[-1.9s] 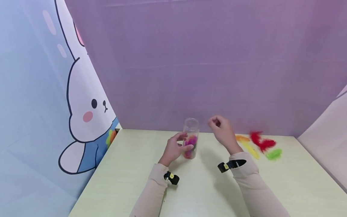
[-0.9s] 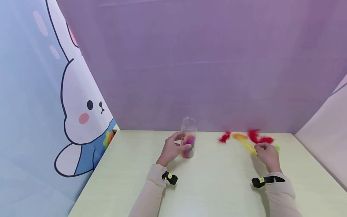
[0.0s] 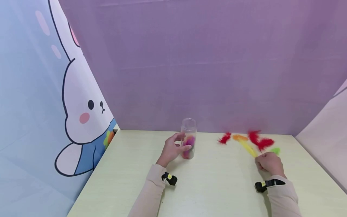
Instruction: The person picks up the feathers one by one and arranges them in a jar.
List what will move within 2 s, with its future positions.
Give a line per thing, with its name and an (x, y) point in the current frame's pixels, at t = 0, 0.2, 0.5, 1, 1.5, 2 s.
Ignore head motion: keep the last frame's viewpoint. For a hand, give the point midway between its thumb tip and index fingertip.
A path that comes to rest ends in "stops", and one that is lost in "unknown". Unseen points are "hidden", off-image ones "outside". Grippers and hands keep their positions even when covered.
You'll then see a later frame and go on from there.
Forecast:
yellow feather: (248, 148) (247, 148) (246, 149) (244, 144) (242, 139) (240, 136)
right hand: (261, 165) (261, 165) (260, 163) (256, 152) (256, 145) (254, 140)

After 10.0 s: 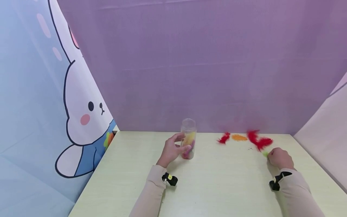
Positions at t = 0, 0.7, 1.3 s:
green feather: (266, 154) (270, 146) (258, 145)
right hand: (271, 158) (272, 146) (265, 141)

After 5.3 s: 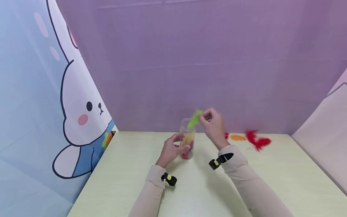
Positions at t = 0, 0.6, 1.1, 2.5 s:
green feather: (195, 119) (190, 124) (187, 141) (187, 141)
right hand: (200, 116) (193, 121) (191, 123) (225, 135)

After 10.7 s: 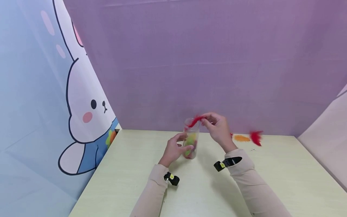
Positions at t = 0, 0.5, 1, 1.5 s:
red feather: (195, 122) (192, 126) (191, 135) (191, 135)

